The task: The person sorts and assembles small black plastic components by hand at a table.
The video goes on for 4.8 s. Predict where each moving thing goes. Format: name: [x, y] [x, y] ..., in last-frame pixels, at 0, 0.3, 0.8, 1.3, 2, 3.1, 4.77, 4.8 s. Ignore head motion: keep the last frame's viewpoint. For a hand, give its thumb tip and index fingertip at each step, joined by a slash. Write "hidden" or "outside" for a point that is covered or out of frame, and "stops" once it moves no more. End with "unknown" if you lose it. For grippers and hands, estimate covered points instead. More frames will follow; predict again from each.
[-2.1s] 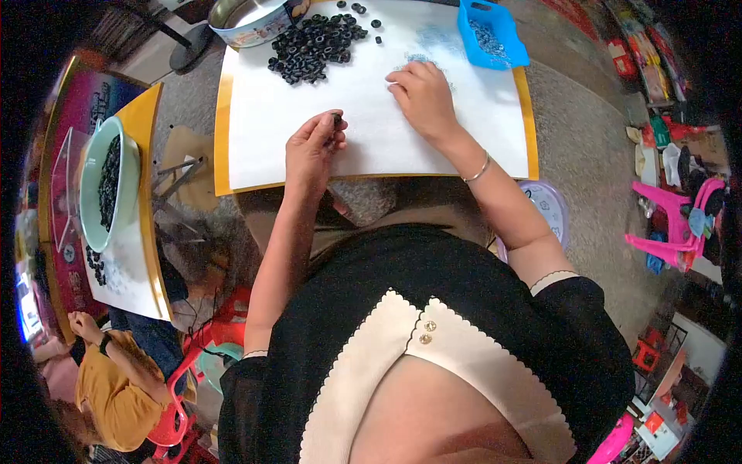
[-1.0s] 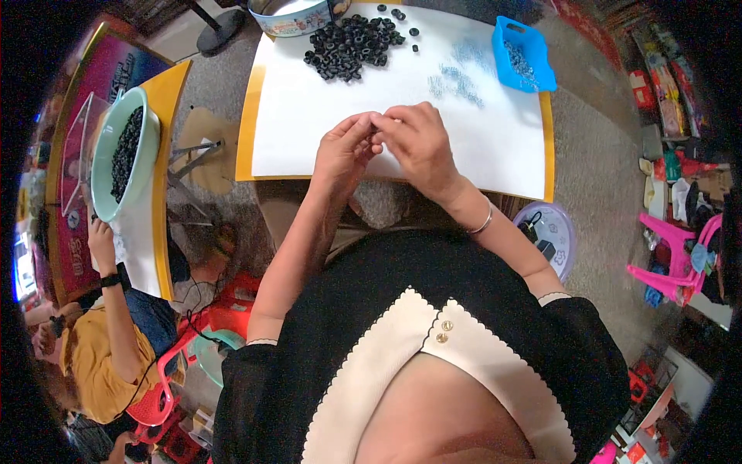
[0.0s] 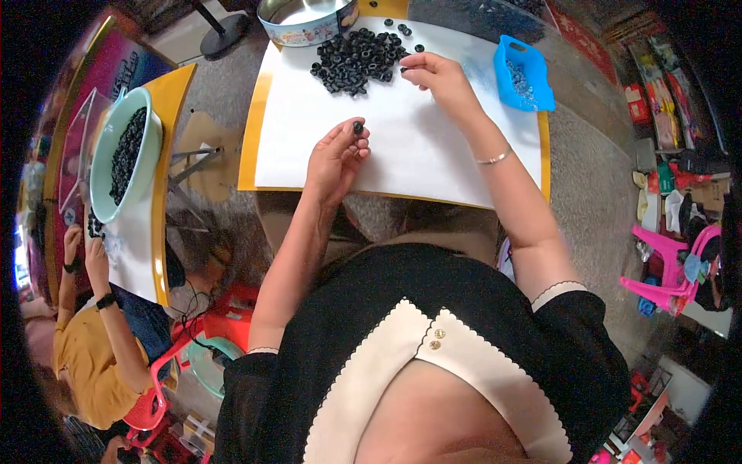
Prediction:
round black plastic housing: [358, 126] [366, 125] [377, 136] [378, 139] [382, 149] outside hidden hidden
small black plastic plunger: [403, 70] [398, 105] [382, 136] [384, 139] hidden hidden hidden hidden
left hand: [346, 123]/[361, 120] [353, 118]/[370, 117] [367, 128]/[378, 124] [370, 129]/[379, 126] [376, 139]/[391, 148] [362, 128]/[366, 128] [362, 121]/[367, 123] [360, 121]/[365, 121]
right hand: [409, 73]/[405, 67] [405, 110]/[398, 100] [392, 139]/[388, 130] [385, 145]/[388, 136] [387, 165]/[386, 140] outside [378, 82]/[378, 71] [379, 86]/[377, 75]

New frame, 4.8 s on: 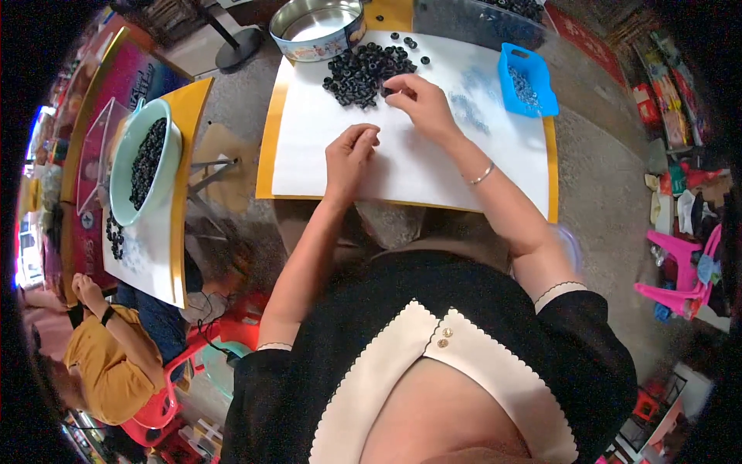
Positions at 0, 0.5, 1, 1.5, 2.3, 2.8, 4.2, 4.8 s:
round black plastic housing: [386, 92] [379, 130] [382, 141] [377, 138] [381, 142] [366, 154] hidden [377, 133]
left hand: [373, 131]/[379, 132] [368, 130]/[381, 122] [370, 139]/[383, 129] [367, 141]/[378, 127] [372, 143]/[384, 131] [358, 154]/[365, 146] [397, 166]/[405, 160] [369, 134]/[379, 126]
right hand: [391, 98]/[389, 87] [393, 138]/[389, 125] [393, 147]/[390, 137] [406, 147]/[403, 138] [411, 148]/[408, 139] [457, 160]/[458, 157] [406, 165]/[411, 157] [403, 97]/[403, 92]

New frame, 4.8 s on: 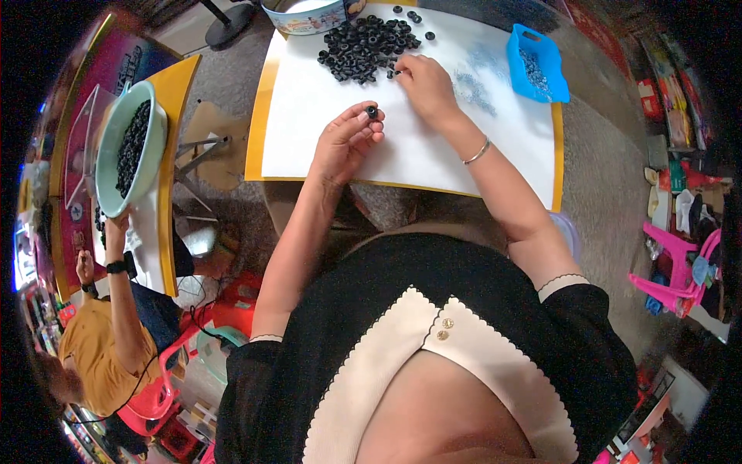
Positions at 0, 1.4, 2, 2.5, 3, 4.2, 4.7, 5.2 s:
round black plastic housing: [372, 111] [388, 121] [388, 123] [388, 131] [388, 138] hidden hidden hidden
round black plastic housing: [430, 36] [430, 36] [430, 36] [430, 36] [430, 36] [430, 36] [428, 36] [411, 80]
small black plastic plunger: [398, 72] [402, 120] [399, 124] hidden hidden hidden hidden hidden
left hand: [363, 113]/[374, 104] [380, 124]/[388, 112] [386, 128]/[388, 113] [387, 129]/[399, 128] [382, 124]/[398, 129] [356, 115]/[364, 115] [363, 115]/[372, 114] [360, 107]/[368, 104]
right hand: [400, 74]/[400, 68] [406, 124]/[406, 116] [402, 130]/[407, 123] [394, 147]/[401, 138] [397, 146]/[397, 128] [555, 1]/outside [430, 34]/[427, 27] [419, 86]/[409, 74]

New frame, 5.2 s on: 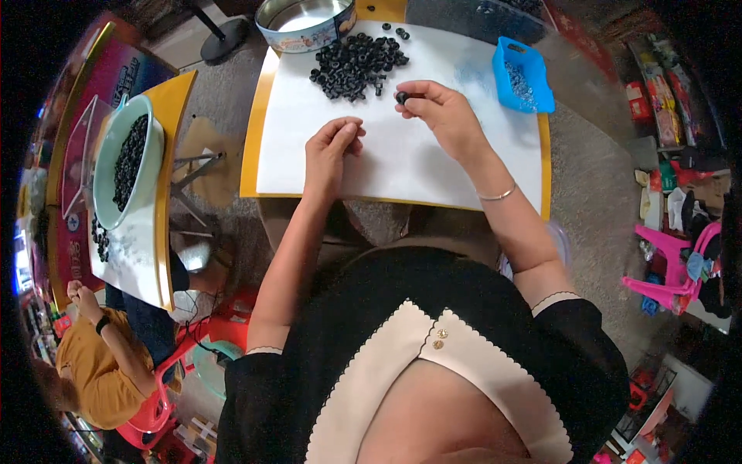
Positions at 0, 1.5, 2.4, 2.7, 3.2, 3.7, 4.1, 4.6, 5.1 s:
round black plastic housing: [401, 97] [359, 141] [365, 137] stops
tiny metal spring: hidden [452, 123] [448, 137] [431, 136] [428, 141] [435, 133] hidden hidden hidden
left hand: [352, 125]/[360, 121] [350, 141]/[359, 131] [360, 133]/[359, 121] [428, 137]/[424, 129] [422, 142]/[420, 141] [421, 139]/[423, 151] [420, 141]/[420, 142] [419, 154]/[418, 149] [362, 130]/[358, 127]
right hand: [409, 103]/[399, 91] [457, 125]/[450, 120] [455, 139]/[450, 137] [439, 139]/[432, 137] [436, 141]/[433, 140] [441, 137]/[437, 135] [462, 136]/[461, 130] [430, 153]/[427, 155] [415, 153]/[413, 153]

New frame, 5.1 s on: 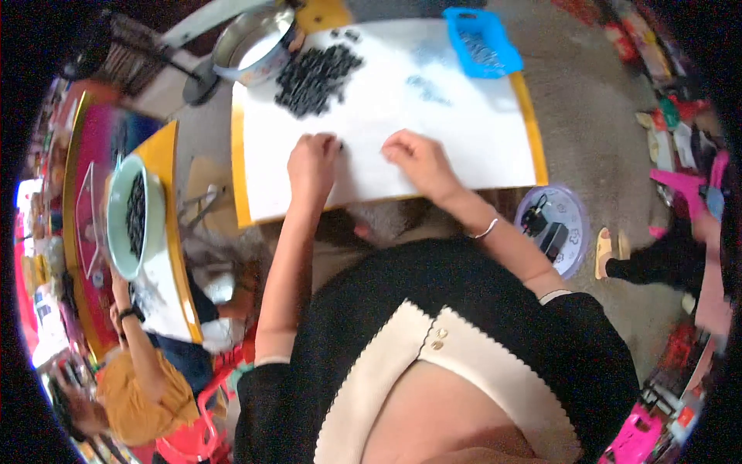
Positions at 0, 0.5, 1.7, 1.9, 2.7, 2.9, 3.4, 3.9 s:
round black plastic housing: [340, 146] [354, 141] [328, 132] stops
left hand: [334, 141]/[331, 139] [347, 142]/[350, 137] [319, 132]/[325, 123] stops
right hand: [388, 151]/[388, 151] [369, 135]/[370, 137] [336, 110]/[343, 111] [335, 103]/[338, 98] [363, 78]/[364, 76] [360, 81]/[361, 82] [359, 93]/[356, 87] [359, 98]/[356, 88]

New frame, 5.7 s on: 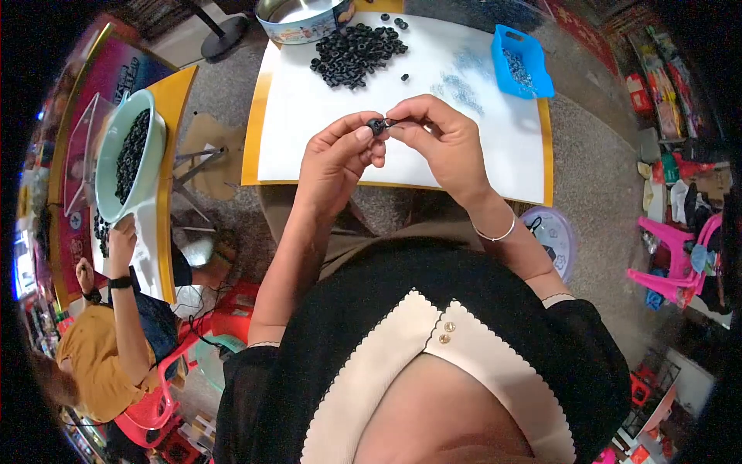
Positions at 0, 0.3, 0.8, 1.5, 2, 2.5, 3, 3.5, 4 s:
round black plastic housing: [376, 125] [375, 128] [377, 130] [378, 131] [368, 128] [402, 13] outside hidden hidden
left hand: [362, 129]/[376, 116] [365, 131]/[375, 120] [371, 130]/[376, 120] [373, 132]/[380, 121] [362, 124]/[376, 119] [374, 123]/[385, 115] [349, 109]/[354, 107] [351, 103]/[357, 104] [355, 107]/[359, 106]
right hand: [398, 131]/[392, 115] [397, 132]/[392, 119] [401, 129]/[391, 123] [395, 135]/[395, 126] [394, 136]/[391, 115] [388, 128]/[378, 109] outside [418, 26]/[413, 22] [409, 50]/[407, 49]

